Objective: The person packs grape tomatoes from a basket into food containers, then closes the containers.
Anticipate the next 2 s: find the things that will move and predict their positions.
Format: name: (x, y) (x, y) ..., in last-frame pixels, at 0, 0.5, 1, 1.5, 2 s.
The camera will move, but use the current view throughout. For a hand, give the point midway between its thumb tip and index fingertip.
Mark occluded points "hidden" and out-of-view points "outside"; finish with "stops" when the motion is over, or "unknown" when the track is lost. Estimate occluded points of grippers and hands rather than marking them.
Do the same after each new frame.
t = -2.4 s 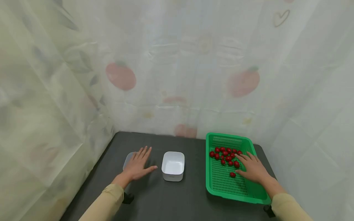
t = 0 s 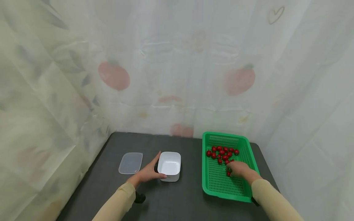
red grape tomato: (228, 174) (229, 173) (220, 156) (198, 152) (180, 155)
right hand: (226, 175) (226, 174) (216, 158) (194, 153) (176, 156)

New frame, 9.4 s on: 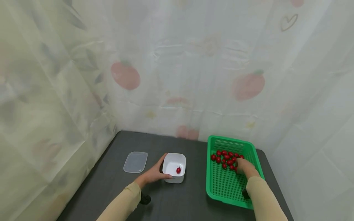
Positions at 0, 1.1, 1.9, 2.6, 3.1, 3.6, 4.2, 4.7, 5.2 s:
red grape tomato: hidden (226, 157) (203, 151) (183, 156) (177, 160) (176, 165) (173, 173) (168, 173) (168, 173)

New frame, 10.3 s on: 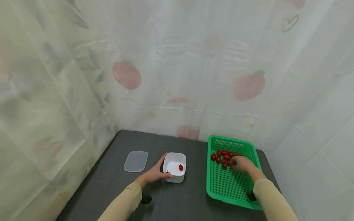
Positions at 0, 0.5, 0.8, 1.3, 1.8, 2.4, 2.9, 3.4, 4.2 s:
red grape tomato: (233, 168) (228, 163) (221, 160) (207, 155) (193, 158) (181, 160) (175, 162) (175, 166) (178, 172)
right hand: (229, 167) (221, 160) (216, 157) (203, 155) (188, 159) (176, 161) (170, 163) (170, 168) (172, 168)

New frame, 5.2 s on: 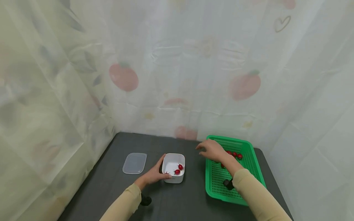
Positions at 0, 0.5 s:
right hand: (194, 152) (212, 152)

